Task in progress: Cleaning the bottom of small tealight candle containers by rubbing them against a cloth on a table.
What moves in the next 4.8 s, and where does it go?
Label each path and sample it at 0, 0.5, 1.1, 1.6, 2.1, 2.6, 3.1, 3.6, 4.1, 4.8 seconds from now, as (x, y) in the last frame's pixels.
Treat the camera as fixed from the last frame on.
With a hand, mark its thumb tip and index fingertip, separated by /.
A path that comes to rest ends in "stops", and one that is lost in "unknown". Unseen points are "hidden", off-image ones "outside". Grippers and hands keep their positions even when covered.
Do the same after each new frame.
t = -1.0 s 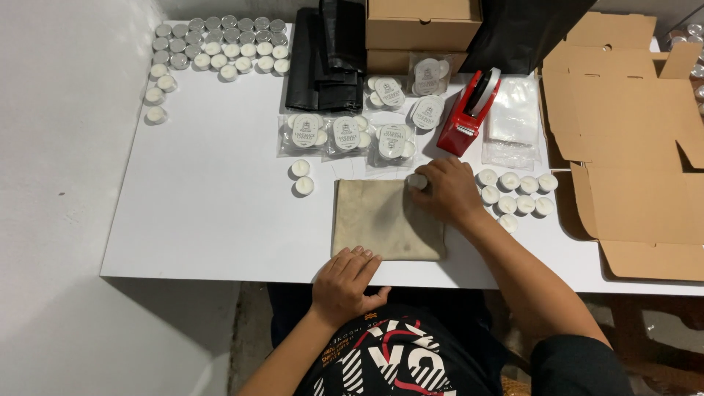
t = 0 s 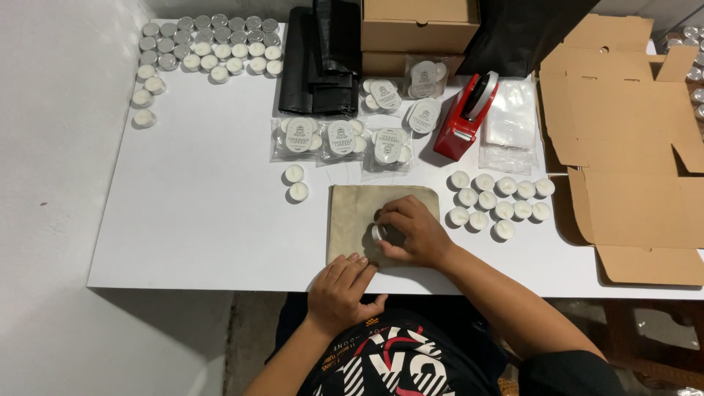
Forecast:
right hand: (377, 244)/(377, 224) (377, 236)/(376, 212) (377, 244)/(375, 223) (376, 241)/(378, 219) (375, 240)/(377, 214) (377, 236)/(378, 210) (380, 230)/(378, 213) (380, 225)/(378, 214) (380, 231)/(375, 217) (377, 234)/(374, 216)

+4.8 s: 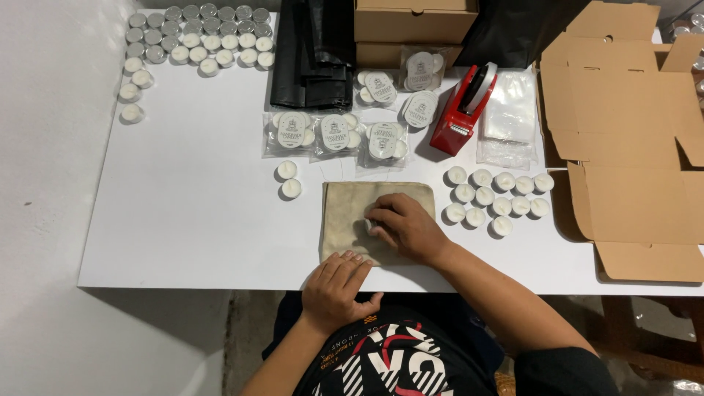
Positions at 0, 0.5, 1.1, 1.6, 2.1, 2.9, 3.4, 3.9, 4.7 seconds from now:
white tealight candle in metal cup: (372, 224) (372, 230) (370, 226) (372, 230) (371, 230) (370, 234) (367, 232) (520, 234) (516, 222)
right hand: (371, 232)/(369, 213) (369, 233)/(368, 218) (370, 229)/(367, 214) (370, 229)/(367, 217) (370, 237)/(365, 216) (366, 245)/(363, 222) (368, 245)/(361, 223) (504, 244)/(517, 227) (503, 236)/(523, 222)

